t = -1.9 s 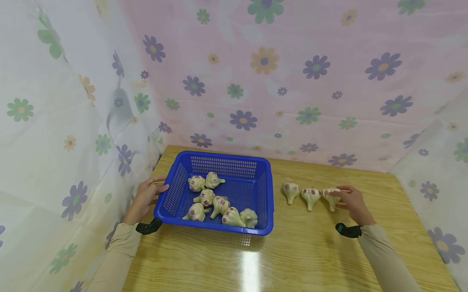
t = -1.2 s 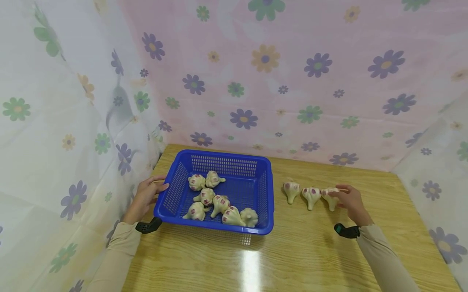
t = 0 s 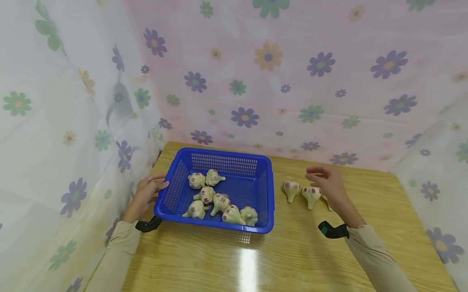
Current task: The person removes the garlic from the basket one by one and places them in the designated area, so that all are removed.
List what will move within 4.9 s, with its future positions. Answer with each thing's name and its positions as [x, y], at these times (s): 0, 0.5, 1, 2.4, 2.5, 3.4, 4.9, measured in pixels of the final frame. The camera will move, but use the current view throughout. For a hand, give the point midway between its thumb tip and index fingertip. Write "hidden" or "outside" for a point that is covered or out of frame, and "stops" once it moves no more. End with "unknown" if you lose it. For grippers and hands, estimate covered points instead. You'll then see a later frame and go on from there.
white garlic bulb with purple marks: [249, 216] [249, 216] [249, 216] [249, 216] [247, 216] [243, 215] [242, 209]
right hand: [314, 172] [293, 172] [272, 179] [244, 207] [245, 208] [245, 215] [245, 208]

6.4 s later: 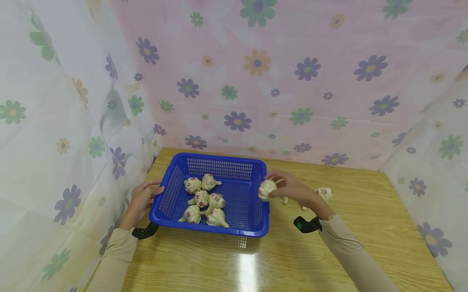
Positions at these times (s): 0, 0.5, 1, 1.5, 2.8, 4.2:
white garlic bulb with purple marks: [268, 190] [279, 187] [294, 181] [313, 182] [345, 195] [342, 195]
right hand: [272, 188] [285, 184] [302, 179] [321, 177] [352, 191] [353, 193]

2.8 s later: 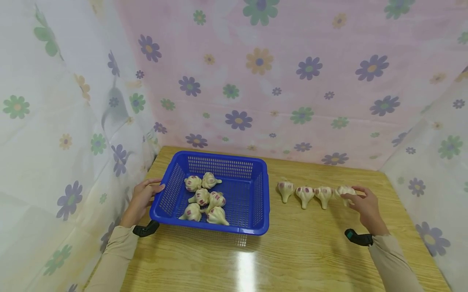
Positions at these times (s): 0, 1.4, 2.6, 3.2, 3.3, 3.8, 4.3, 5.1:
right hand: [352, 190] [352, 193] [355, 185] [327, 172] [321, 172] [303, 174] [286, 174] [251, 173]

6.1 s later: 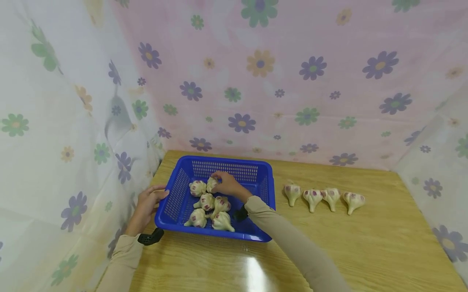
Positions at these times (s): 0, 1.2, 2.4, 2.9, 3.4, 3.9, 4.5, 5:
white garlic bulb with purple marks: [213, 184] [217, 191] [236, 184] [246, 182] [253, 184] [266, 180] [275, 183] [275, 188]
right hand: [216, 184] [220, 193] [239, 183] [249, 180] [258, 181] [271, 177] [280, 179] [281, 183]

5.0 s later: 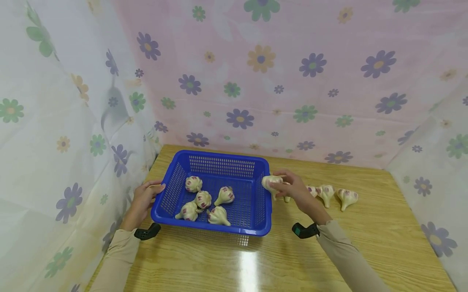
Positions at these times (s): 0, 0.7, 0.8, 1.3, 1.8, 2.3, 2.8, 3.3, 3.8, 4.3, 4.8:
white garlic bulb with purple marks: [272, 184] [280, 186] [280, 186] [281, 191] [281, 194] [279, 196] [279, 199] [280, 206] [287, 211] stops
right hand: [278, 179] [287, 179] [288, 180] [290, 186] [288, 190] [286, 193] [284, 195] [285, 201] [292, 205] [298, 194] [280, 175]

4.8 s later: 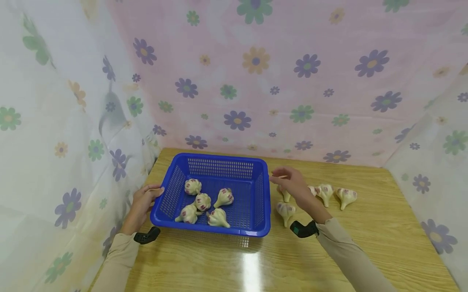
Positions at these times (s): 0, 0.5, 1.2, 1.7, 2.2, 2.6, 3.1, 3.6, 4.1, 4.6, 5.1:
white garlic bulb with purple marks: [224, 197] [224, 197] [224, 197] [223, 199] [223, 200] [225, 200] [227, 198] [235, 188] [243, 183] [257, 183] [266, 186]
right hand: [278, 175] [249, 179] [232, 183] [225, 195] [225, 197] [226, 200] [231, 194] [237, 185] [246, 180] [261, 178] [271, 180]

